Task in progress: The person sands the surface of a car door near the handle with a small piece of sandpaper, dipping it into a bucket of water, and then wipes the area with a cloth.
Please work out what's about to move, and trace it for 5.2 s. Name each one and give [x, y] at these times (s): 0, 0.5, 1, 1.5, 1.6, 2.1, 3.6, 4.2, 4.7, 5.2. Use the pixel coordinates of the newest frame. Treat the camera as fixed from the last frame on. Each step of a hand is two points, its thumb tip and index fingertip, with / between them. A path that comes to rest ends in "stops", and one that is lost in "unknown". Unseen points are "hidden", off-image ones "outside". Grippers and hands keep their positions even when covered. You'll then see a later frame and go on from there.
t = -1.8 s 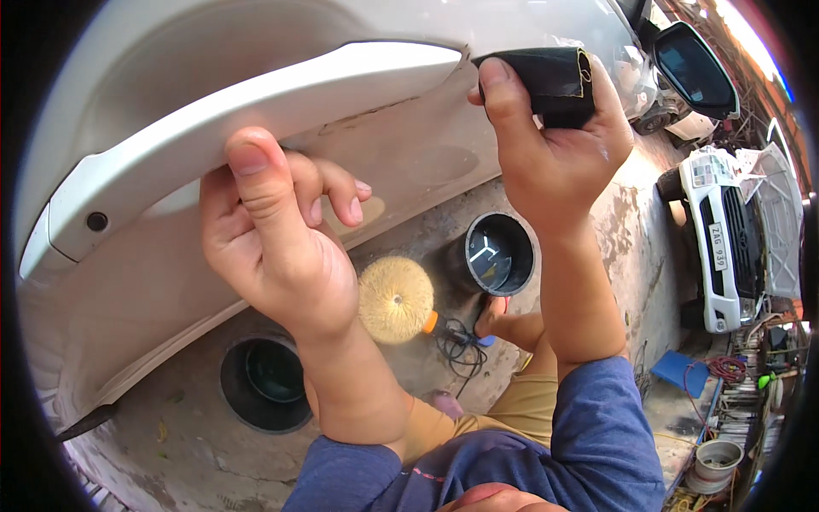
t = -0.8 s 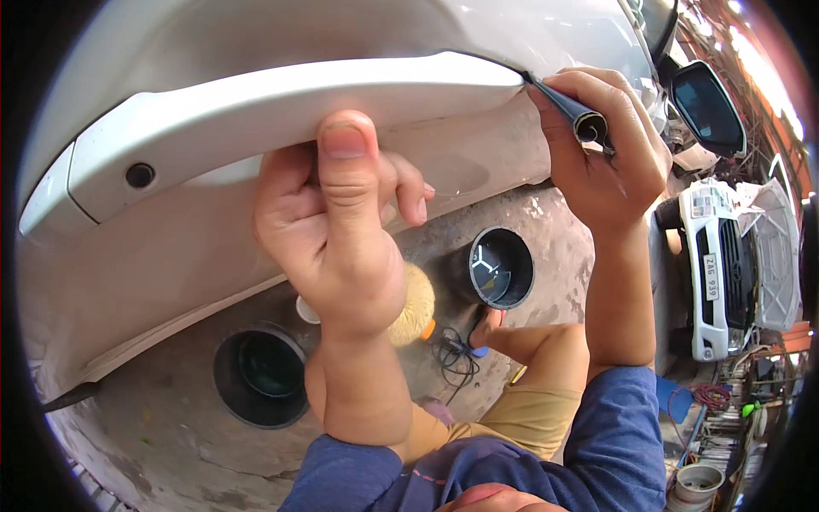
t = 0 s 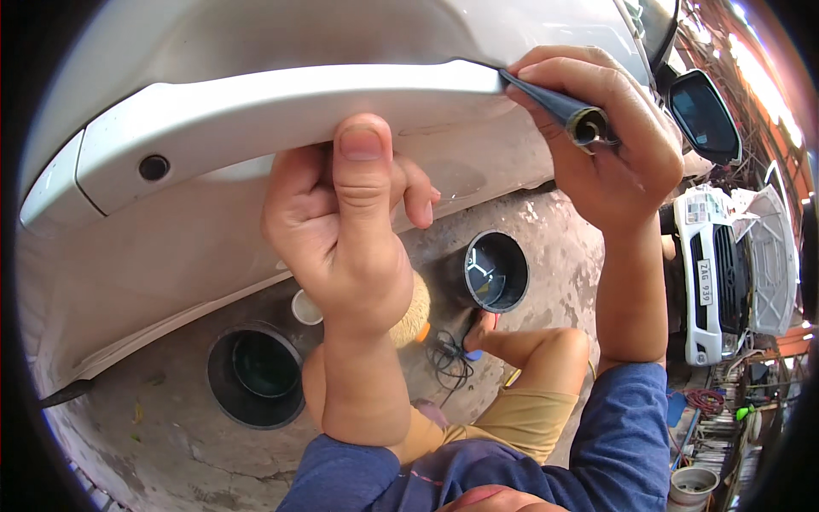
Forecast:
folded dark sandpaper: [567, 110] [578, 114] [539, 106] [558, 114] [515, 113] [572, 121] [573, 134] [570, 129] [561, 128] [536, 121]
white car door handle: [294, 108] [309, 107] [299, 114] [314, 115] [308, 119] [318, 122] [323, 125] [320, 120] [306, 117] [310, 118]
left hand: [345, 117]/[388, 146] [360, 114]/[402, 147] [351, 123]/[391, 162] [359, 138]/[396, 158] [352, 142]/[390, 161] [339, 152]/[379, 186] [321, 152]/[372, 192] [329, 148]/[377, 184] [321, 137]/[375, 190] [341, 145]/[379, 170]
right hand: [533, 97]/[545, 75] [540, 90]/[550, 73] [536, 88]/[539, 63] [558, 98]/[541, 65] [560, 101]/[538, 65] [562, 113]/[548, 79] [552, 120]/[557, 94] [566, 110]/[555, 84] [559, 106]/[552, 82] [564, 100]/[536, 66]

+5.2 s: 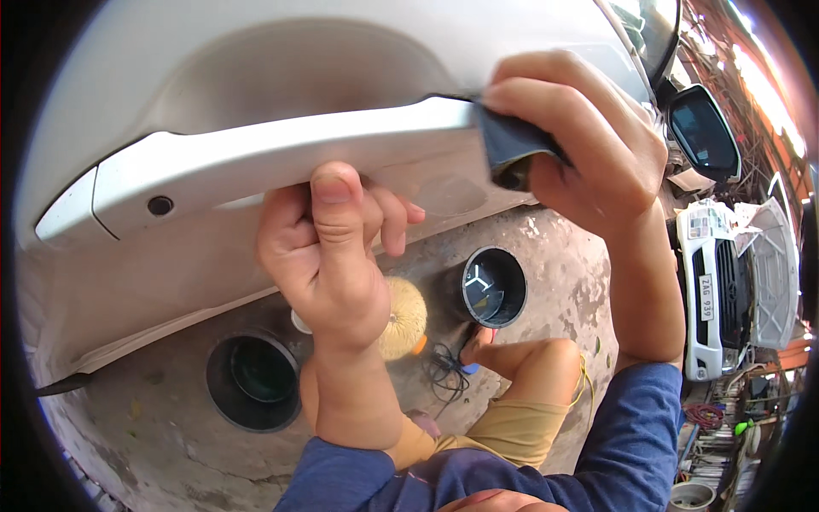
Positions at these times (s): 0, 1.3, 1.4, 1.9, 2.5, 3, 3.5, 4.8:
folded dark sandpaper: [514, 145] [513, 139] [515, 141] [531, 141] [514, 134] [521, 132] [541, 136] [544, 141]
left hand: [326, 174]/[363, 193] [332, 155]/[372, 197] [325, 156]/[367, 198] [337, 163]/[373, 187] [333, 149]/[375, 201] [333, 162]/[373, 180] [298, 160]/[350, 216] [332, 165]/[368, 177]
right hand: [545, 122]/[513, 92] [546, 123]/[516, 88] [546, 122]/[513, 89] [545, 125]/[514, 88] [534, 115]/[495, 79] [551, 117]/[519, 89] [534, 123]/[532, 103] [537, 127]/[535, 103]

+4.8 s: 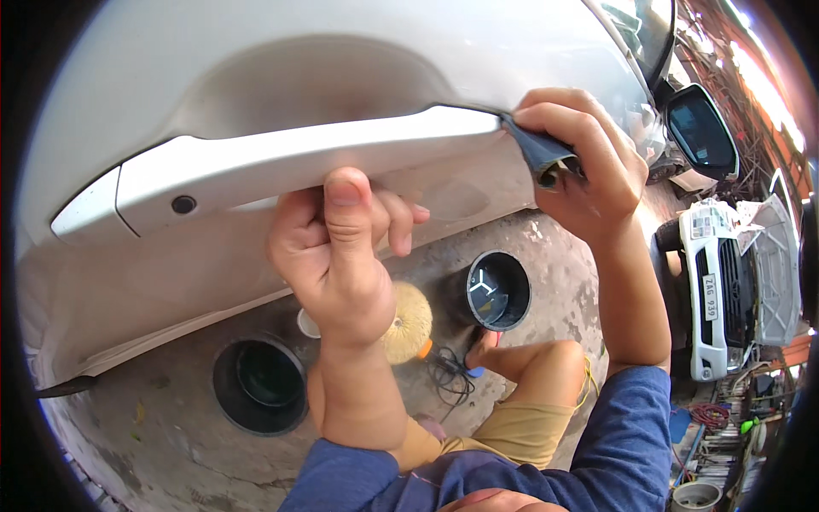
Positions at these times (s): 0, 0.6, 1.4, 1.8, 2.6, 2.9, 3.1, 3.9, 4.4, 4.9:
folded dark sandpaper: [543, 151] [543, 152] [560, 138] [516, 138] [531, 152] [528, 156] [492, 143] [488, 299] hidden hidden
white car door handle: [307, 156] [308, 150] [323, 150] [314, 143] [328, 154] [331, 157] [314, 159] [356, 157] stops
left hand: [340, 183]/[374, 192] [335, 177]/[372, 193] [323, 182]/[355, 210] [292, 185]/[331, 166] [273, 191]/[346, 180] [283, 204]/[356, 145] [275, 208]/[349, 145] [281, 344]/[273, 317] [321, 487]/[329, 472] [338, 450]/[336, 433]
right hand: [535, 138]/[533, 115] [521, 133]/[530, 115] [524, 136]/[538, 124] [486, 126]/[506, 123] [503, 128]/[523, 130] [509, 132]/[525, 126] [509, 134]/[510, 113] [476, 308]/[486, 302] [412, 380]/[409, 343] [439, 367]/[447, 371]

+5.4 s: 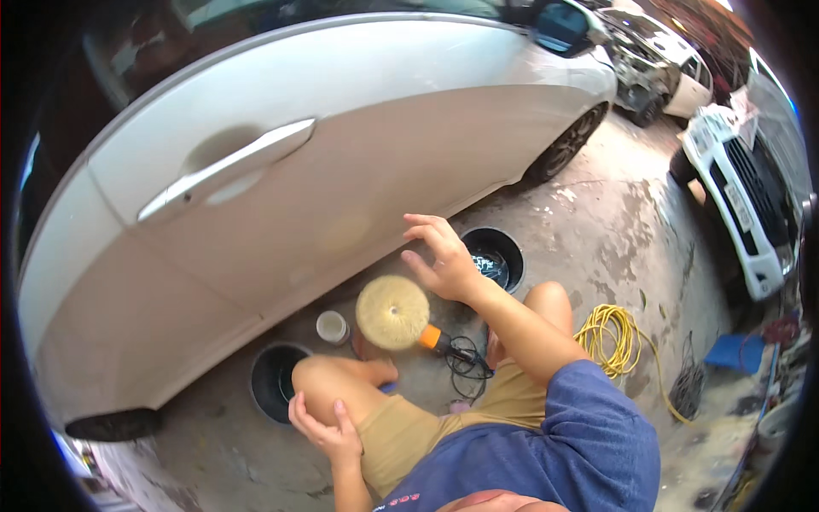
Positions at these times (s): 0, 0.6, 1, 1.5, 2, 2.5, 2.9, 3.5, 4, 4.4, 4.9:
gray microfiber cloth: hidden hidden hidden [577, 84] [380, 152] [341, 239] [344, 185] [355, 200] [365, 225] [424, 320] [418, 320]
left hand: [336, 405]/[301, 396] [312, 378]/[286, 372] [322, 369]/[290, 364] [382, 298]/[349, 279] [398, 192]/[381, 178] [335, 216]/[327, 201] [362, 211]/[364, 196] [367, 206]/[364, 189] [322, 228]/[315, 204] [409, 307]/[394, 279] [261, 202]/[271, 202]
right hand: [411, 255]/[414, 236] [553, 62]/[562, 54] [568, 77]/[572, 72] [582, 98]/[587, 96] [366, 142]/[365, 110] [299, 198]/[282, 180] [331, 170]/[314, 150] [301, 130]/[290, 127] [368, 197]/[363, 189] [417, 293]/[419, 274] [404, 265]/[397, 248]

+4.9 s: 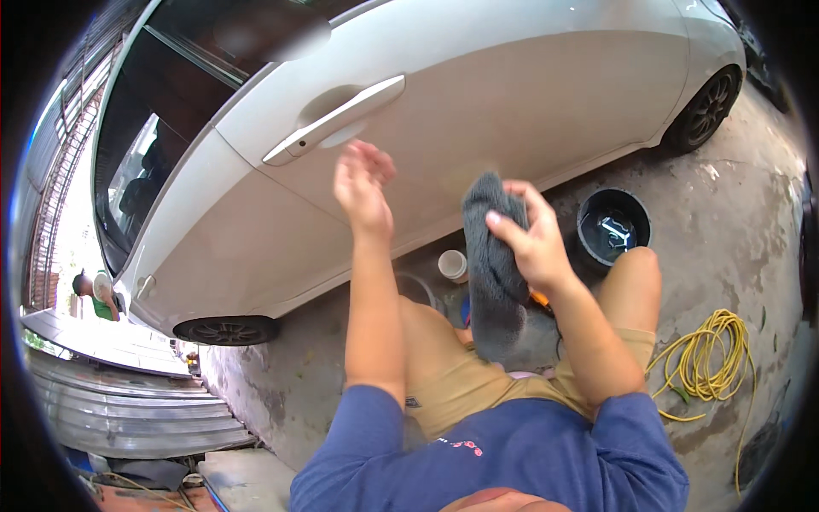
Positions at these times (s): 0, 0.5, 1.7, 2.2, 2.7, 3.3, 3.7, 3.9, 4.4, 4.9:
gray microfiber cloth: [499, 271] [424, 156] [456, 142] [443, 169] [457, 160] [445, 142] [453, 121] [478, 133] [407, 202] [473, 158]
left hand: [361, 154]/[375, 153] [336, 127]/[346, 117] [331, 129]/[343, 110] [330, 131]/[344, 110] [330, 134]/[346, 113] [336, 135]/[350, 116] [338, 145]/[362, 127] [330, 158]/[351, 145] [356, 177]/[366, 172] [364, 177]/[373, 172]
right hand: [490, 215]/[491, 198] [404, 107]/[408, 114] [436, 4]/[439, 16] [419, 80]/[427, 93] [425, 78]/[429, 86] [390, 86]/[384, 84] [395, 73]/[396, 72] [437, 61]/[442, 53] [394, 132]/[387, 116] [445, 84]/[450, 74]

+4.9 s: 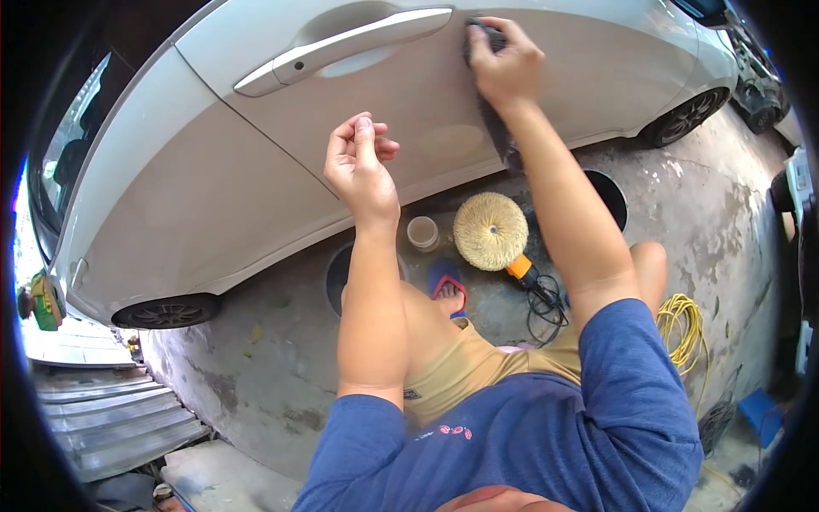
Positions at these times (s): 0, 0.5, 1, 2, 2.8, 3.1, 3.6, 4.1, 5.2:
folded dark sandpaper: hidden hidden hidden hidden [580, 220] [587, 236] [624, 177] [620, 174] [490, 33]
gray microfiber cloth: [494, 118] [452, 132] [467, 337] [501, 344] stops
white car door handle: [358, 41] [358, 41] [358, 41] [358, 41] [358, 41] [358, 41] [358, 41] [358, 41] [322, 55]
left hand: [361, 122]/[370, 118] [391, 128]/[396, 125] [418, 338]/[396, 336] [528, 180]/[526, 161] [564, 202]/[558, 186] [577, 217]/[572, 205] [627, 164]/[622, 154] [620, 155]/[620, 161] [363, 43]/[384, 54]
right hand: [473, 33]/[480, 24] [432, 48]/[439, 44] [488, 272]/[486, 267] [561, 243]/[559, 245] [590, 229]/[592, 225] [598, 229]/[597, 224] [632, 168]/[633, 156] [626, 165]/[635, 147] [467, 29]/[466, 40]

